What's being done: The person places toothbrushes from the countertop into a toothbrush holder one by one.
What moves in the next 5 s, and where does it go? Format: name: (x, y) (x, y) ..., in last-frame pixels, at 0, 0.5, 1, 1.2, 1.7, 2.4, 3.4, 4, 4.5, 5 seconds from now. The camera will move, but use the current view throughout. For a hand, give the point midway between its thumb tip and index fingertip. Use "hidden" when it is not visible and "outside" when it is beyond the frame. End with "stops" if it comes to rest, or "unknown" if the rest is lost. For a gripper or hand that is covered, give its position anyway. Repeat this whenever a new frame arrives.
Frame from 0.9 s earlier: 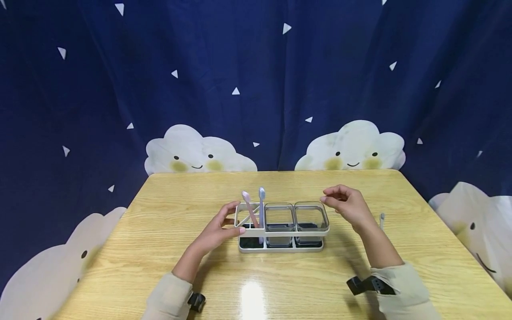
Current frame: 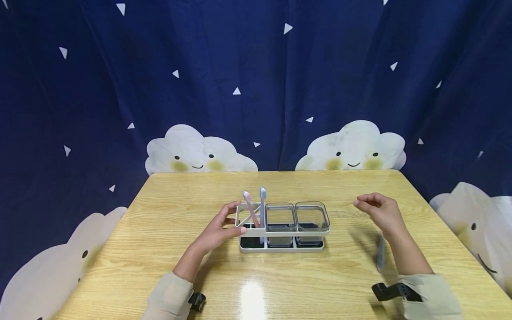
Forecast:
gray toothbrush: (381, 245) (381, 245) (381, 245) (381, 245) (379, 244) (382, 244) (378, 233) (362, 215) (353, 207) (333, 201)
right hand: (358, 200) (373, 208) unknown

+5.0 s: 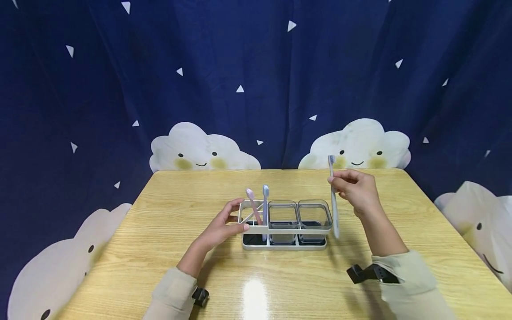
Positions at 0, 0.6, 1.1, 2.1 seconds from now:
gray toothbrush: (334, 197) (307, 191) (292, 183) (268, 206)
right hand: (332, 176) (308, 171) (300, 171) (275, 201)

